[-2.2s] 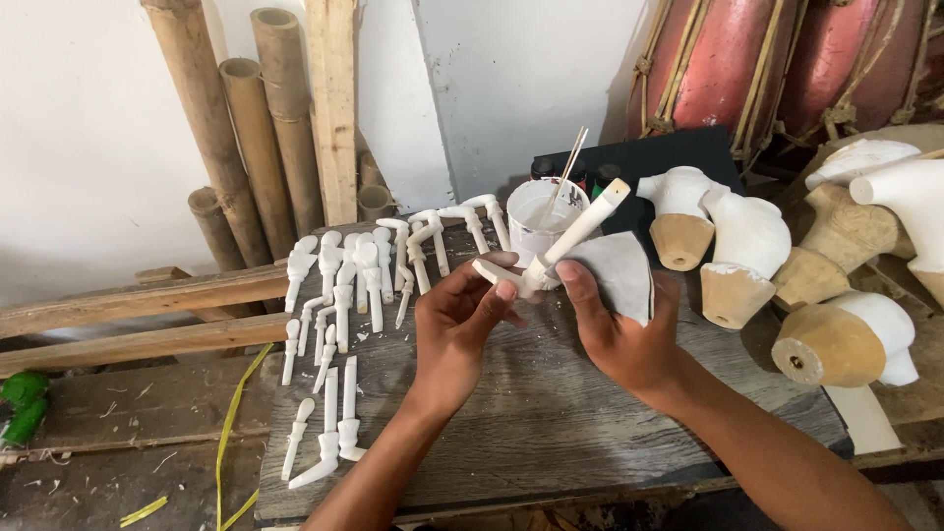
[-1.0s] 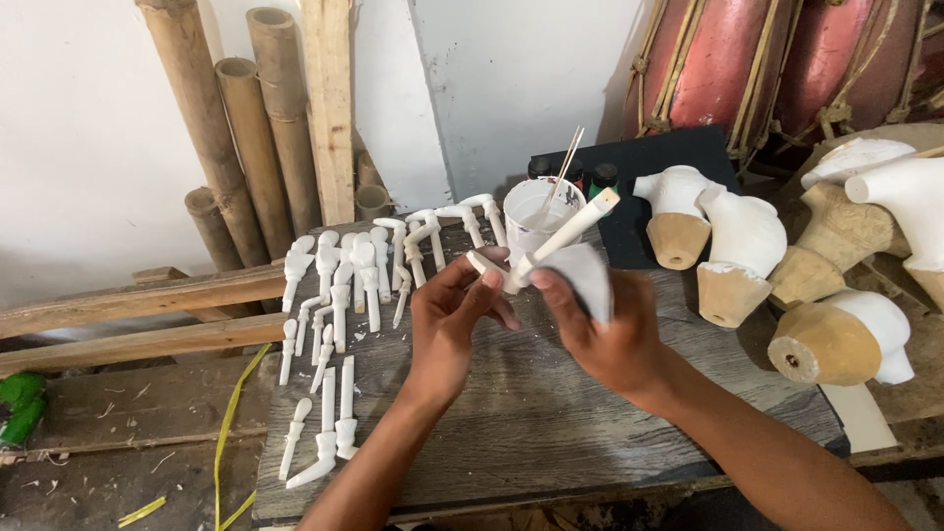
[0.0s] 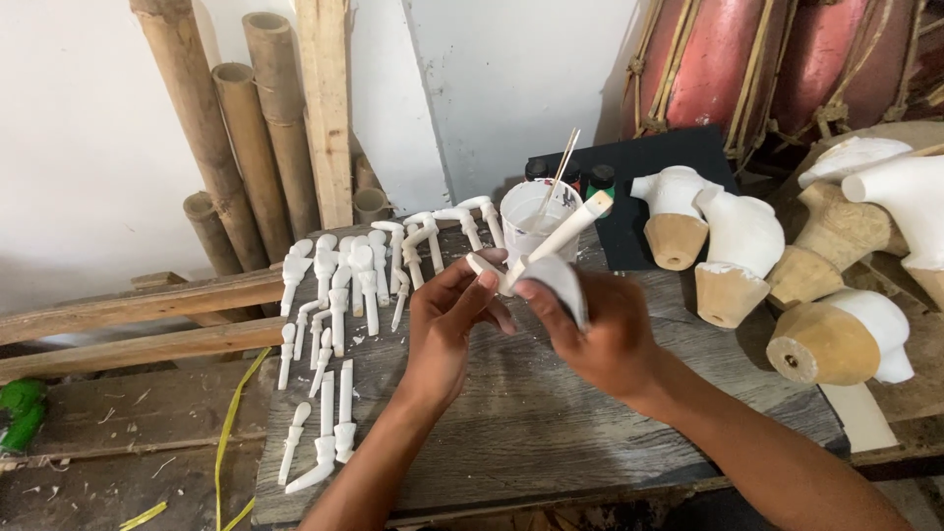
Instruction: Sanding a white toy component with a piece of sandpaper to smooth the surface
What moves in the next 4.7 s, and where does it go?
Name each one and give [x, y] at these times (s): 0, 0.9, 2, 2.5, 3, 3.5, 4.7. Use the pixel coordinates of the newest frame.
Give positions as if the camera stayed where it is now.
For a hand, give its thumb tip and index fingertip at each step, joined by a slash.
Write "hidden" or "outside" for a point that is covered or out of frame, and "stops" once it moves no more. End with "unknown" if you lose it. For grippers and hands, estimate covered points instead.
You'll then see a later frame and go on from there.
right hand: [520, 281]/[533, 301] [529, 293]/[527, 291] [535, 276]/[566, 321] [534, 282]/[561, 303] [537, 281]/[554, 302] [529, 284]/[556, 308] [536, 269]/[564, 305]

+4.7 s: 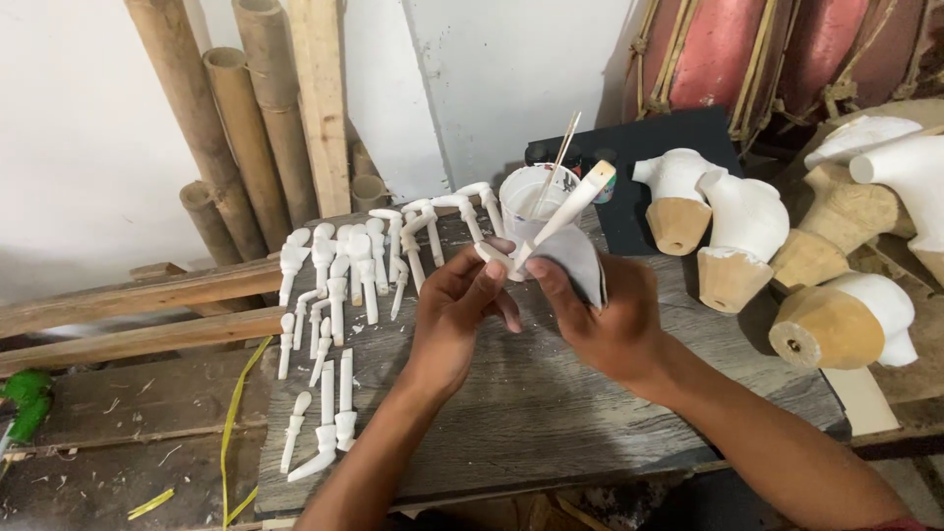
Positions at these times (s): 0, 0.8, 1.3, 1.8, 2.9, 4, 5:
white carved puppet arm: [546, 233] [536, 230] [479, 255] [473, 279] [467, 253] [467, 225] [475, 225]
grey sandpaper piece: [571, 261] [566, 257] [604, 259] [578, 294] [557, 310] [551, 281] [552, 284]
left hand: [493, 264]/[511, 251] [507, 276]/[512, 261] [533, 295]/[510, 280] [539, 304]/[524, 292] [519, 289]/[517, 260] [498, 263]/[503, 255] [503, 274]/[498, 271]
right hand: [536, 258]/[565, 294] [530, 250]/[564, 297] [574, 248]/[563, 253] [542, 272]/[533, 273] [537, 297]/[528, 300] [545, 264]/[529, 281] [545, 271]/[530, 283]

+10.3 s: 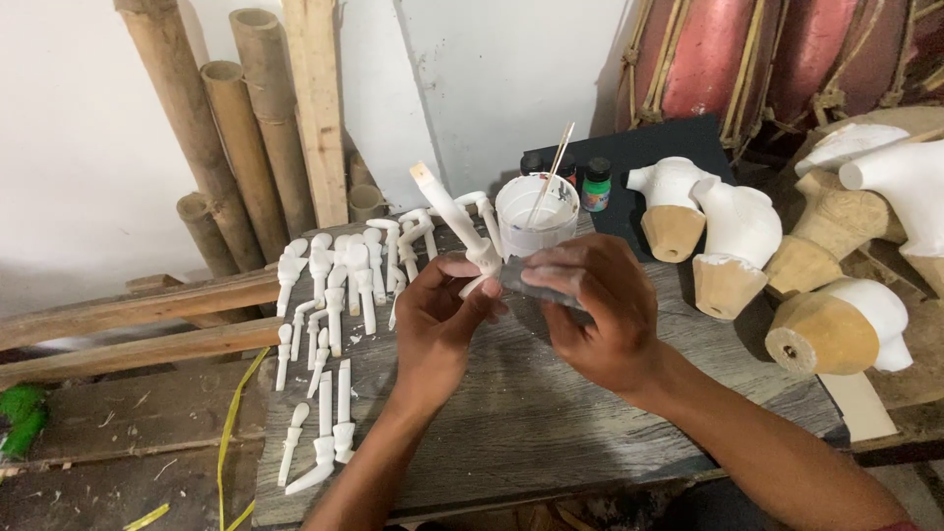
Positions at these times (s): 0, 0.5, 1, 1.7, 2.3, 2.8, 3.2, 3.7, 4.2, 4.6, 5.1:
right hand: [540, 273]/[523, 283] [543, 273]/[524, 285] [539, 272]/[523, 284] [540, 276]/[527, 287] [545, 268]/[531, 283] [539, 276]/[529, 288] [539, 270]/[525, 282] [542, 275]/[525, 286] [537, 284]/[525, 296] [534, 283]/[529, 291] [509, 299]/[518, 311]

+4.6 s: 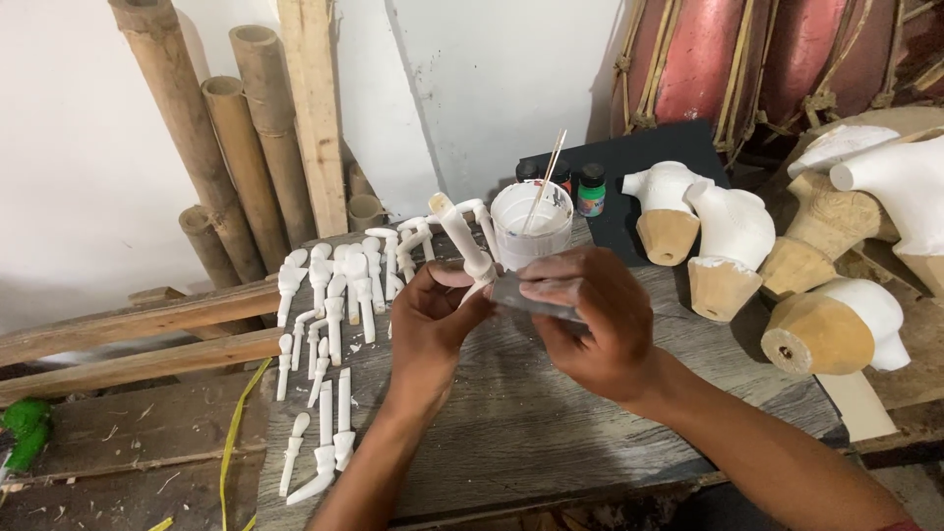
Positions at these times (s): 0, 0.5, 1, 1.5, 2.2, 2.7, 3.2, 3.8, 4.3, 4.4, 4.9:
left hand: [496, 289]/[478, 287] [480, 282]/[473, 275] [492, 296]/[498, 279] [492, 300]/[495, 287] [488, 298]/[491, 289] [485, 292]/[490, 283] [482, 295]/[485, 290] [488, 293]/[489, 286] [496, 288]/[501, 281] [503, 290]/[502, 279] [504, 292]/[501, 268]
right hand: [527, 288]/[521, 296] [503, 304]/[511, 316] [512, 314]/[520, 333] [516, 318]/[521, 339] [520, 293]/[528, 316] [513, 304]/[520, 324] [514, 299]/[524, 317] [518, 302]/[524, 324] [532, 285]/[530, 305] stops

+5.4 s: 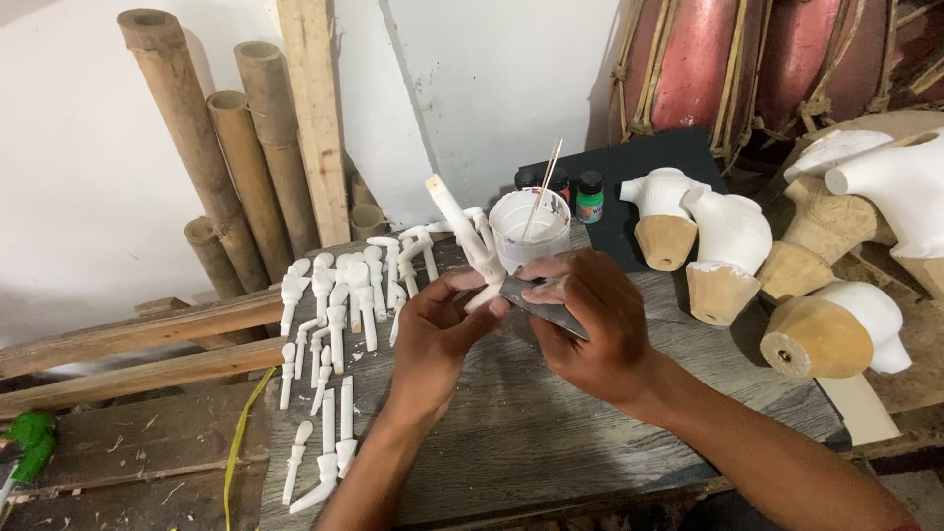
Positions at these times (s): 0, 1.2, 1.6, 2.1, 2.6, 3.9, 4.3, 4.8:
right hand: [530, 289]/[527, 305] [530, 289]/[529, 307] [530, 301]/[535, 319] [538, 297]/[532, 318] [537, 294]/[526, 315] [536, 299]/[530, 322] [544, 298]/[538, 321] [549, 291]/[538, 310]

